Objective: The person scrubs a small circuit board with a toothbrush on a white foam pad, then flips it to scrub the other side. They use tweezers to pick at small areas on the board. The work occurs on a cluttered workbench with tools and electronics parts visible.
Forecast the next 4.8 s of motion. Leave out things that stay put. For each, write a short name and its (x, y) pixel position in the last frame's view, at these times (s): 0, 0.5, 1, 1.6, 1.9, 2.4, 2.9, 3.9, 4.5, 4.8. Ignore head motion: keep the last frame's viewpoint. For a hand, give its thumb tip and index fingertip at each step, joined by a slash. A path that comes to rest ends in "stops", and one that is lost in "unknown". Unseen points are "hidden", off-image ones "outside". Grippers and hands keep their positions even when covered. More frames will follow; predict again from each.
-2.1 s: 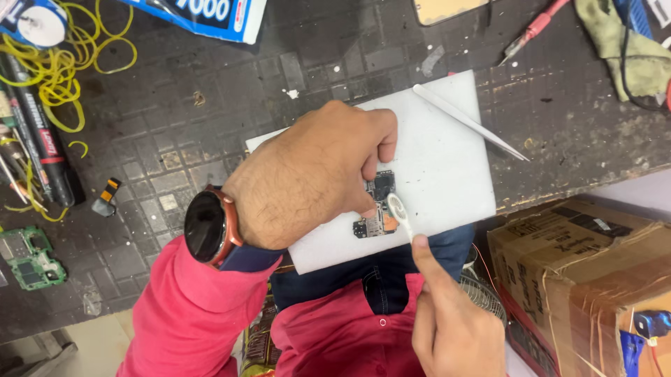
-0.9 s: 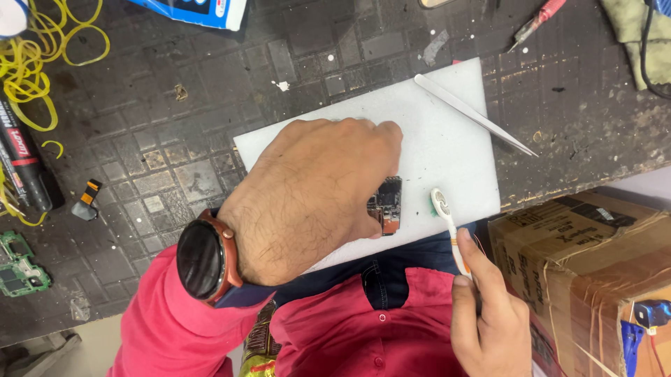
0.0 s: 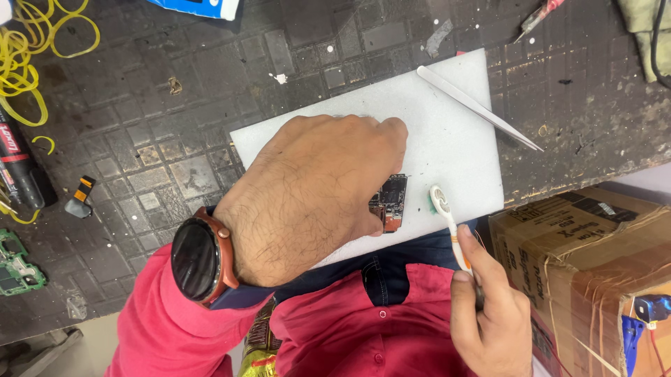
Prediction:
small black circuit board with copper patch: (388, 203) (388, 201) (389, 202) (384, 204) (383, 206) (378, 197) (379, 200) (386, 191) (388, 186) (391, 186)
white and orange toothbrush: (456, 237) (440, 240) (428, 243) (427, 246) (449, 252) (399, 260) (425, 237) (474, 198) (491, 178) (493, 206)
white foam pad: (370, 160) (370, 160) (370, 160) (370, 160) (370, 160) (374, 161) (387, 166) (386, 153) stops
left hand: (392, 228)/(368, 170) (389, 227)/(391, 159) (378, 228)/(398, 166) (371, 214)/(397, 171) (365, 225)/(399, 172) (337, 211)/(405, 159) (334, 225)/(405, 187) (346, 202)/(417, 166) (358, 208)/(413, 155) (359, 210)/(415, 157)
right hand: (464, 276)/(468, 234) (453, 270)/(451, 232) (447, 274)/(439, 235) (454, 285)/(441, 243) (428, 268)/(439, 244) (386, 287)/(402, 224) (431, 271)/(435, 225) (469, 218)/(476, 179) (490, 207)/(493, 177) (498, 237)/(503, 189)

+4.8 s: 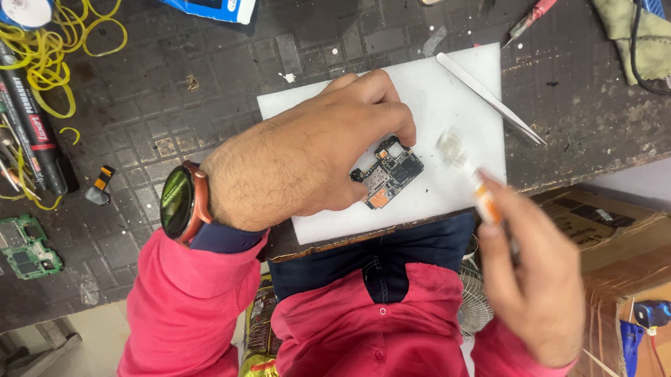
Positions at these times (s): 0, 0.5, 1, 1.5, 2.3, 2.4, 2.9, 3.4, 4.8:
white and orange toothbrush: (481, 190) (417, 227) (419, 235) (471, 130) (489, 233) (413, 245) (381, 234) (441, 231) (404, 224)
right hand: (487, 218)/(489, 173) (436, 264)/(427, 219) (436, 267)/(430, 226) (482, 162)/(475, 104) (469, 224)/(468, 187) (424, 245)/(419, 196) (402, 243)/(386, 190) (441, 267)/(457, 211) (434, 286)/(406, 223)

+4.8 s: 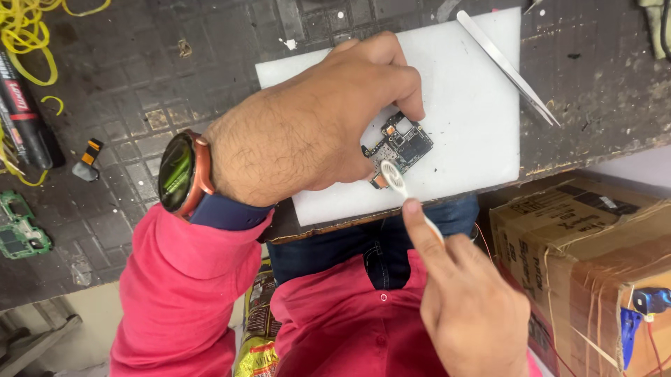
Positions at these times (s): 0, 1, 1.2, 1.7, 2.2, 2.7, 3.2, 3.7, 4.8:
white and orange toothbrush: (414, 206) (424, 201) (457, 214) (428, 213) (425, 206) (452, 167) (425, 178) (424, 213) (462, 206)
left hand: (379, 180)/(414, 116) (366, 171)/(414, 110) (357, 168)/(410, 114) (363, 172)/(416, 113) (367, 169)/(422, 110) (360, 167)/(411, 112) (370, 166)/(416, 110) (371, 173)/(417, 107) (364, 165)/(415, 111)
right hand: (442, 271)/(417, 204) (451, 261)/(427, 203) (468, 258)/(462, 204) (454, 275)/(436, 208) (448, 266)/(431, 201) (460, 231)/(457, 174) (446, 240)/(429, 178) (448, 258)/(428, 199) (478, 269)/(464, 199)

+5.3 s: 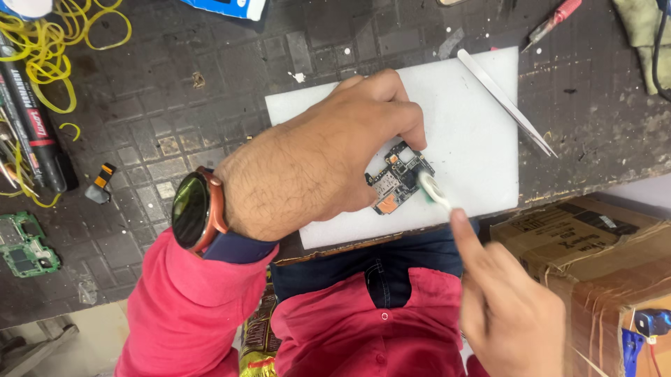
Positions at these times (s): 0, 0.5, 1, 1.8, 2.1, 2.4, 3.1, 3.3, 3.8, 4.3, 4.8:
white and orange toothbrush: (456, 215) (435, 199) (441, 191) (465, 222) (438, 200) (425, 191) (426, 247) (425, 197) (412, 193) (413, 199) (424, 201)
left hand: (369, 194)/(415, 145) (377, 202)/(416, 145) (371, 199)/(417, 144) (385, 205)/(413, 140) (360, 204)/(424, 141) (357, 200)/(417, 147) (354, 203)/(420, 146) (359, 204)/(418, 150) (362, 204)/(419, 146) (355, 203)/(416, 147) (352, 201)/(415, 145)
right hand: (469, 269)/(453, 206) (456, 269)/(446, 209) (462, 250)/(446, 190) (478, 282)/(470, 221) (451, 259)/(437, 194) (439, 259)/(429, 199) (448, 294)/(430, 241) (444, 266)/(436, 212) (430, 255)/(416, 198) (433, 260)/(422, 206) (440, 261)/(428, 207)

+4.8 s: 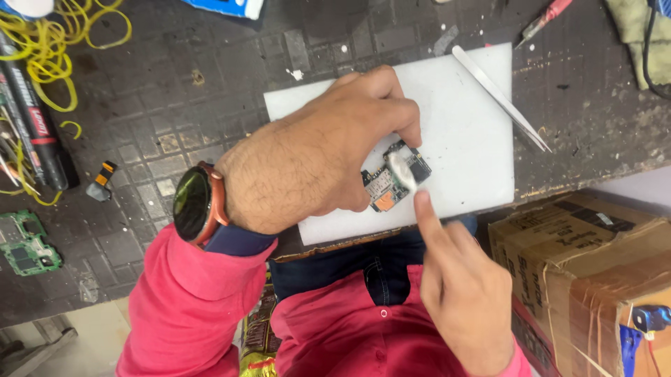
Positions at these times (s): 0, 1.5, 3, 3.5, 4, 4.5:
white and orange toothbrush: (420, 198) (419, 220) (425, 218) (425, 232) (417, 224) (429, 226)
left hand: (350, 198)/(411, 143) (356, 202)/(411, 147) (353, 194)/(410, 147) (360, 194)/(417, 146) (362, 197)/(412, 148) (366, 197)/(410, 146)
right hand: (436, 257)/(424, 203) (439, 273)/(422, 222) (445, 268)/(430, 225) (442, 267)/(422, 224) (442, 281)/(423, 229) (445, 265)/(427, 220)

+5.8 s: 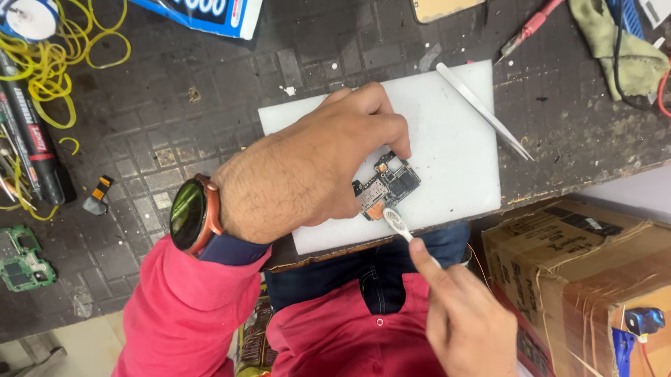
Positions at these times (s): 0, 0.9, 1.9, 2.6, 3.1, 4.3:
white and orange toothbrush: (416, 246) (412, 232) (421, 259) (434, 241) (430, 226) (420, 238)
left hand: (351, 202)/(411, 152) (356, 207)/(411, 157) (352, 201)/(416, 162) stops
right hand: (432, 283)/(414, 234) (430, 290)/(417, 240) (435, 295)/(426, 252) (445, 287)/(441, 235) (437, 275)/(432, 228) (437, 284)/(421, 229)

